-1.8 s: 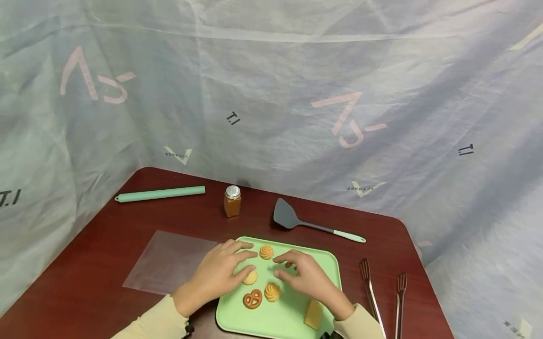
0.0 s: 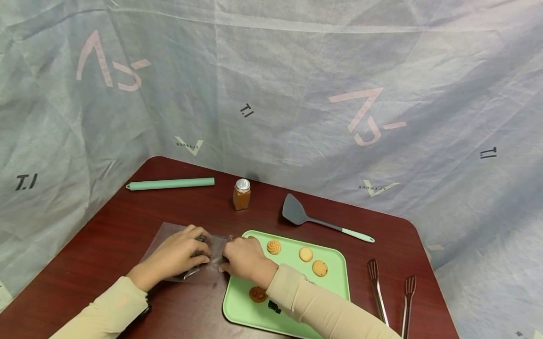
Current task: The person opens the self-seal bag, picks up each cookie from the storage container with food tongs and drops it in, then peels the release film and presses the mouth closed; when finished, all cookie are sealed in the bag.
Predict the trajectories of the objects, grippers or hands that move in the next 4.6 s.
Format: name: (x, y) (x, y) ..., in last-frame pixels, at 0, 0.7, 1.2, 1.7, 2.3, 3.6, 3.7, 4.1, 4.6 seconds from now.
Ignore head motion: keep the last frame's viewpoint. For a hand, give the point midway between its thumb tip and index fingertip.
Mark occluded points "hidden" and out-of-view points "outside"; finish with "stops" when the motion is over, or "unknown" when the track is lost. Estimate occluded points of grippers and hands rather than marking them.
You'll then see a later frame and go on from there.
metal food tongs: (394, 306) (394, 306) (394, 306) (387, 300) (383, 295) (348, 288) stops
right hand: (228, 269) (248, 256) (391, 284) (397, 298) (391, 298) (354, 295) stops

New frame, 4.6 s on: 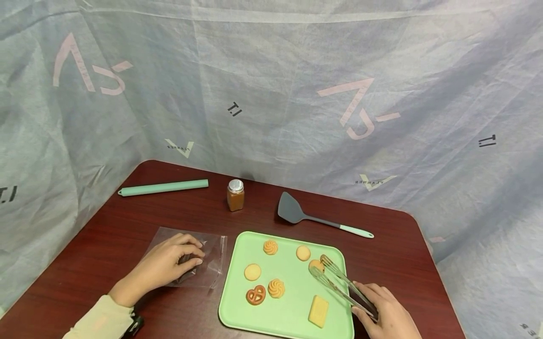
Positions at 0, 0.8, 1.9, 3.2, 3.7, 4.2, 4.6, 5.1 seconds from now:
metal food tongs: (344, 287) (342, 285) (251, 271) (231, 269) (222, 267) (225, 267) (261, 271) (323, 269)
chocolate chip cookie: (316, 267) (316, 266) (219, 265) (200, 266) (189, 264) (190, 267) stops
right hand: (353, 295) (351, 292) (261, 274) (239, 270) (232, 266) (234, 268) (272, 274) (332, 275)

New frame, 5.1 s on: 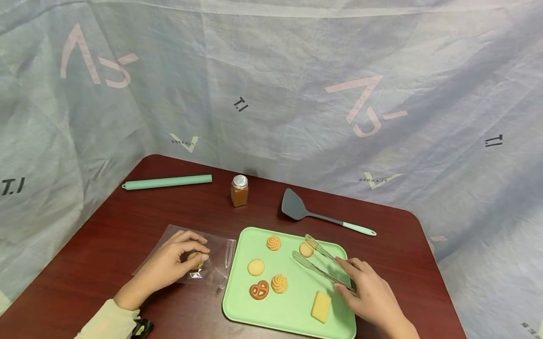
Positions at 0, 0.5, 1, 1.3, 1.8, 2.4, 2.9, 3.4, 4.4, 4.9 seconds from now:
plain round cookie: (306, 250) (306, 250) (302, 253) (301, 254) (301, 254) (301, 255) (301, 255) (300, 255) (292, 256) (292, 257)
right hand: (336, 272) (341, 276) (342, 282) (344, 282) (341, 278) (339, 276) (338, 277) (338, 276) (334, 276) (332, 277)

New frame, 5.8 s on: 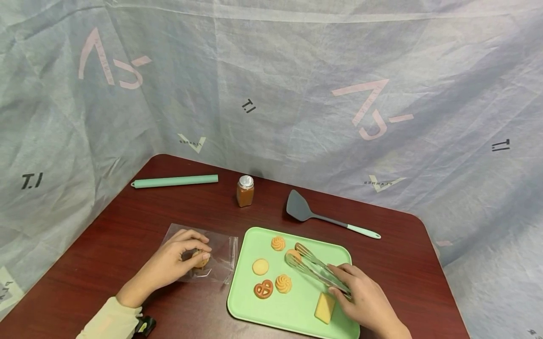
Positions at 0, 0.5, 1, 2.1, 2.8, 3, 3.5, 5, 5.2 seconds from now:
metal food tongs: (321, 270) (295, 270) (255, 268) (255, 264) (304, 254) (307, 257) (313, 267) (303, 257) (302, 257)
plain round cookie: (293, 257) (266, 259) (224, 264) (210, 263) stops
right hand: (330, 277) (305, 275) (264, 272) (266, 266) (311, 260) (315, 263) (320, 271) (310, 261) (310, 262)

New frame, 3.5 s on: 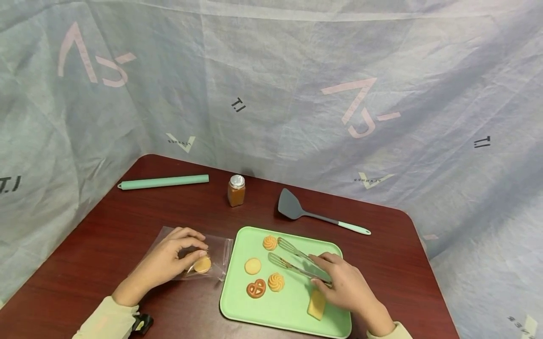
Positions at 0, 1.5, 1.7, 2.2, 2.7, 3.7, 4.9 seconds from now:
metal food tongs: (305, 265) (296, 255) (295, 255) (296, 255) (279, 252) (280, 254) (260, 261)
small swirl cookie: (270, 243) (270, 243) (265, 244) (263, 245) (247, 244) (249, 248) (228, 254)
right hand: (313, 269) (302, 259) (302, 260) (301, 259) (287, 258) (288, 260) (268, 265)

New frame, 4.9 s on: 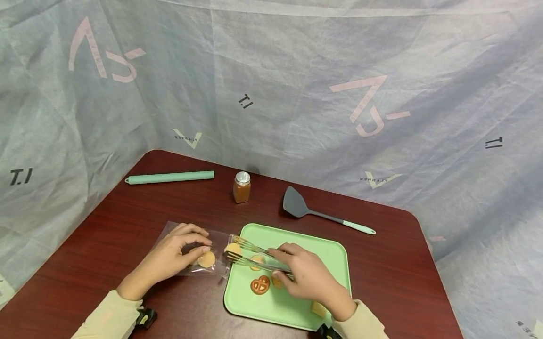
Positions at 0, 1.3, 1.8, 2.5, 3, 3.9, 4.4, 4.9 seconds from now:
metal food tongs: (265, 258) (240, 256) (279, 259) (314, 280) (318, 270) (324, 275) (320, 277) (318, 273)
small swirl cookie: (233, 250) (211, 246) stops
large swirl cookie: (278, 280) (278, 280) (278, 280) (279, 279) (285, 269) (290, 263) stops
right hand: (273, 262) (247, 260) (287, 265) (323, 284) (328, 277) (334, 281) (330, 283) (329, 280)

